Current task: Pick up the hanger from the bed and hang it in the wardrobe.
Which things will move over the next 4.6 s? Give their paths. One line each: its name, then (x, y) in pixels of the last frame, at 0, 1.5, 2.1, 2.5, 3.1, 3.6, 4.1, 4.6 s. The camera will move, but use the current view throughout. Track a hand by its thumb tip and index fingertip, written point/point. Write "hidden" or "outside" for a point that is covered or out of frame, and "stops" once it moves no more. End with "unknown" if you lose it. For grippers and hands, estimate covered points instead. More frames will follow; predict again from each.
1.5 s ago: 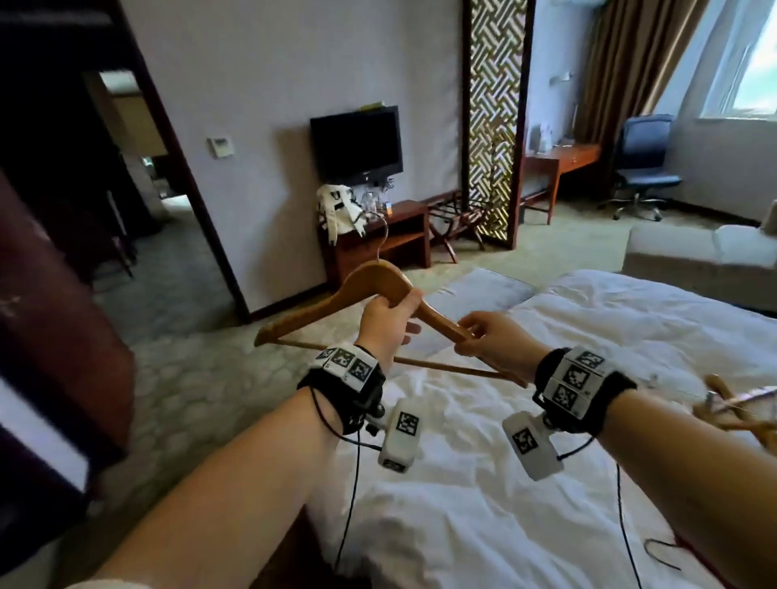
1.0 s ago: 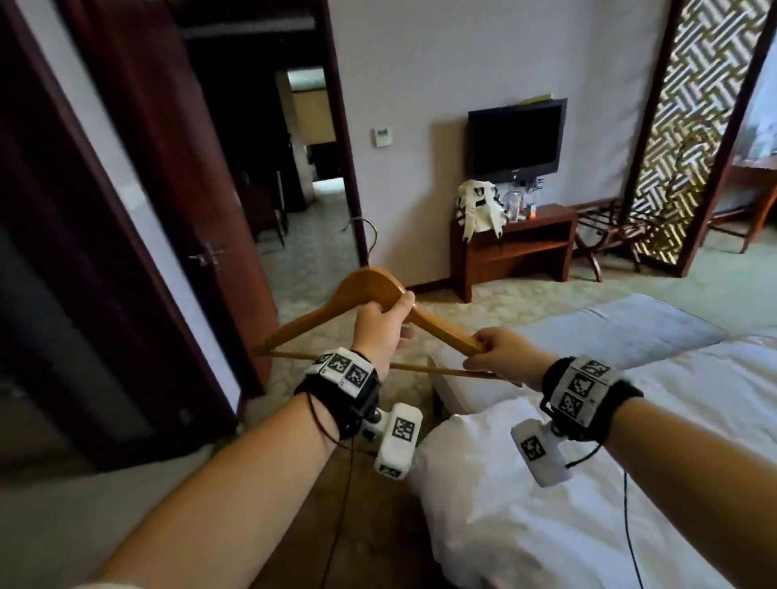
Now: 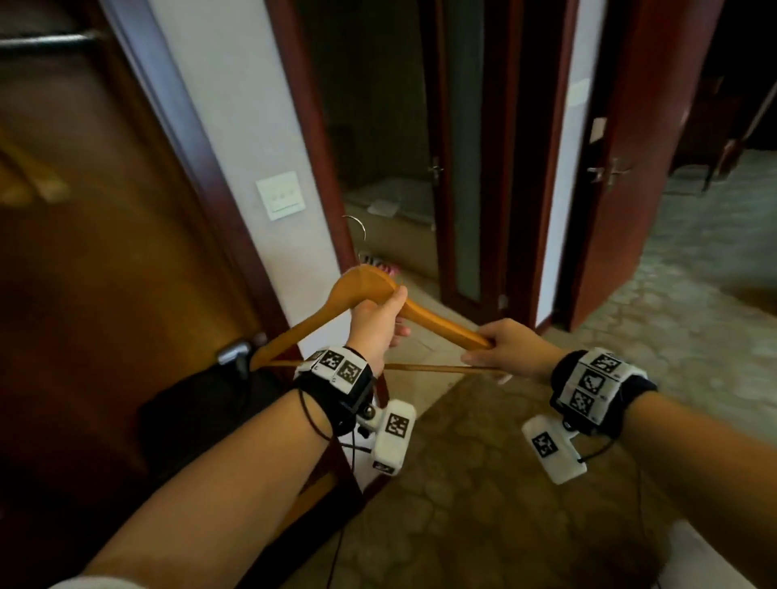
wooden hanger with crossbar: (364, 290) (48, 138) outside outside outside outside outside outside
bunch of wooden hangers: (24, 172) (24, 172) (24, 172) (24, 172) outside outside outside outside
left hand: (401, 286)/(405, 305) (106, 167)/(107, 167) (56, 141)/(40, 118) (11, 151)/(10, 132) outside (16, 180)/(5, 159) outside outside
right hand: (461, 357)/(471, 359) (130, 191)/(140, 199) (61, 140)/(70, 151) (43, 139)/(59, 149) (38, 151)/(50, 162) (15, 186)/(40, 139) (30, 199)/(28, 163) (12, 195)/(9, 173)

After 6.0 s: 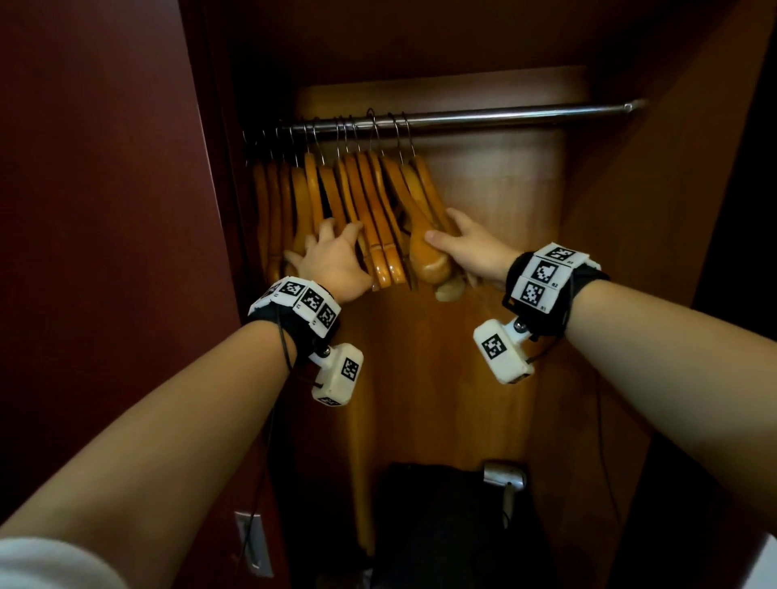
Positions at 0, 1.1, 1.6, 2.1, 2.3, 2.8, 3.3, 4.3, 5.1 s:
wooden hanger with crossbar: (433, 194) (438, 197) (419, 201) (427, 201) (428, 203) (433, 212) (433, 212) hidden hidden
left hand: (382, 279)/(360, 220) (372, 271)/(387, 230) (344, 268)/(359, 238) (379, 291)/(364, 237) (375, 290)/(379, 223) (429, 342)/(444, 285) (676, 433)/(692, 374) unknown
right hand: (427, 232)/(442, 211) (434, 250)/(434, 216) (414, 251)/(416, 219) (420, 249)/(423, 230) (431, 260)/(430, 251) (475, 319)/(495, 286) (742, 459)/(753, 414) unknown

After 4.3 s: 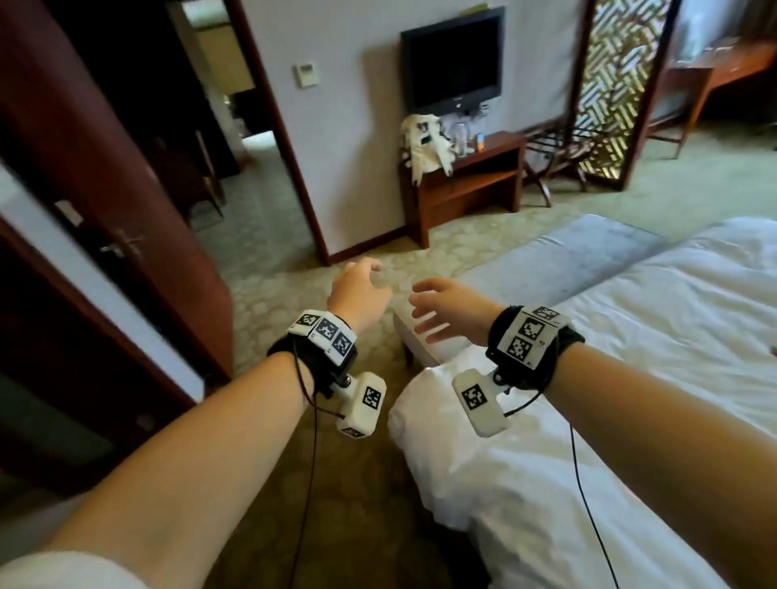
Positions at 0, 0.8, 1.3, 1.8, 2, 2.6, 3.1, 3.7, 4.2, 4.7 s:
left hand: (389, 290)/(385, 271) (739, 367)/(755, 351) outside outside outside outside outside/(771, 439) outside/(772, 440) outside outside
right hand: (410, 298)/(413, 290) outside outside outside outside outside outside outside outside outside

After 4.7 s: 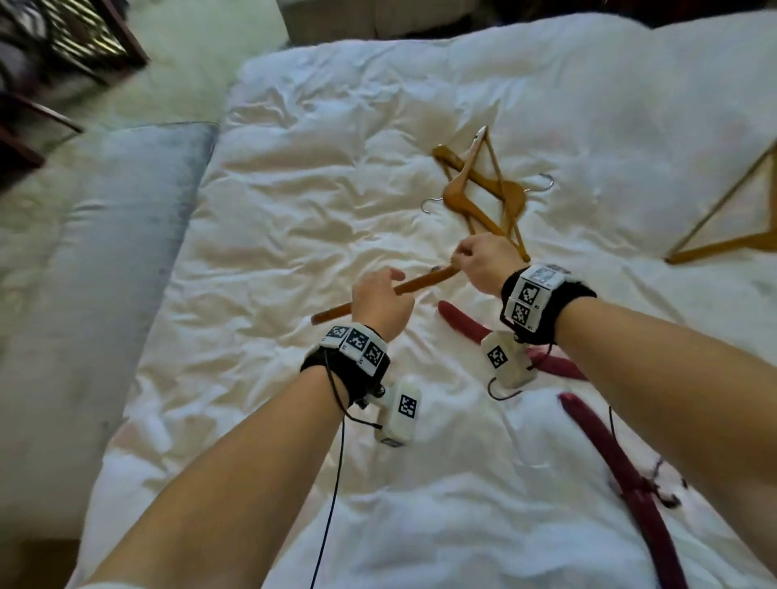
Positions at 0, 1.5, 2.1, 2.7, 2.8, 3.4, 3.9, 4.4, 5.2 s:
wooden hanger with metal clips: (425, 281) outside hidden hidden hidden hidden hidden hidden hidden

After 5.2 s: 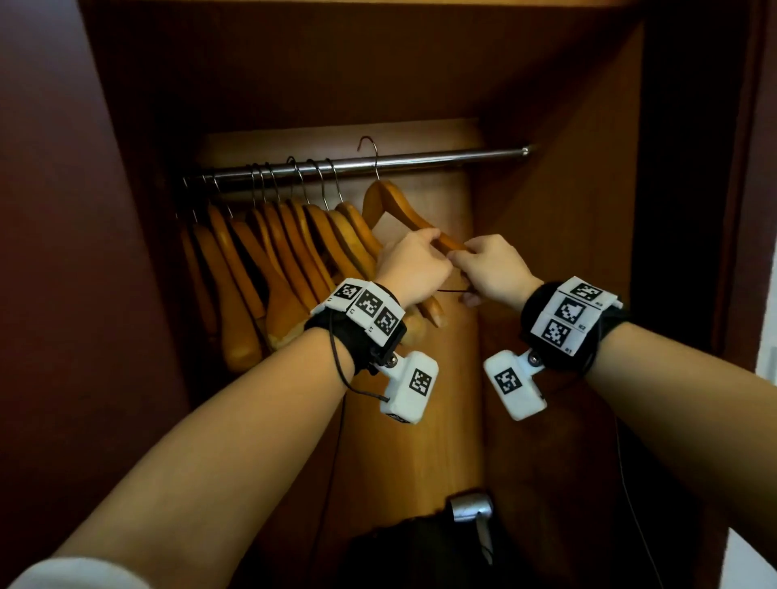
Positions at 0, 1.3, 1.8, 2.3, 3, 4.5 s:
wooden hanger with metal clips: (391, 200) (388, 239) (388, 239) hidden hidden hidden
left hand: (446, 255)/(436, 225) (465, 308)/(468, 289) (567, 489)/(582, 470) outside unknown
right hand: (447, 253)/(454, 270) (470, 309)/(462, 297) (624, 494)/(613, 474) unknown

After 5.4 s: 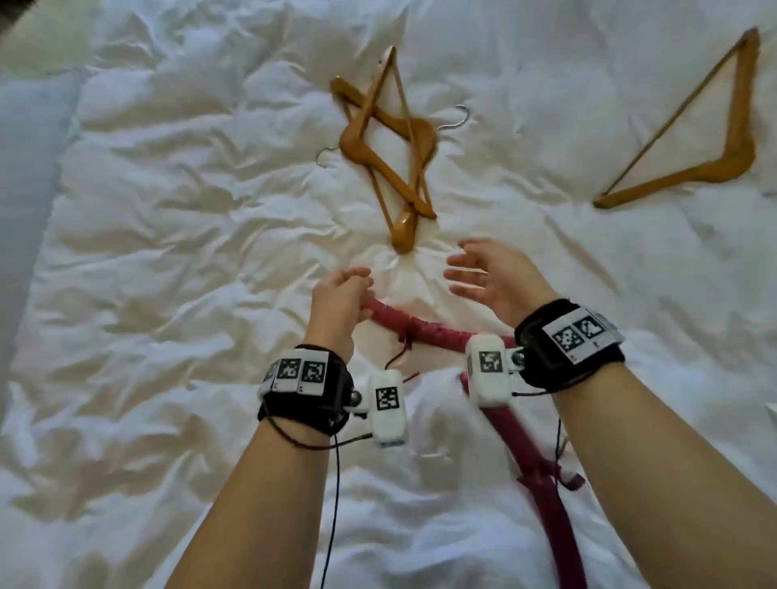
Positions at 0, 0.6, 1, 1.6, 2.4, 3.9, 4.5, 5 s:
wooden hanger with crossbar: (361, 145) (361, 145) (355, 145) (350, 147) (298, 200) outside hidden hidden
left hand: (365, 284)/(371, 271) (350, 255)/(357, 244) (341, 262)/(348, 250) (351, 248)/(358, 237) (367, 289)/(357, 266) unknown
right hand: (465, 246)/(457, 245) (416, 218)/(436, 199) (403, 216)/(402, 209) (416, 226)/(427, 221) (380, 397)/(395, 378) outside unknown

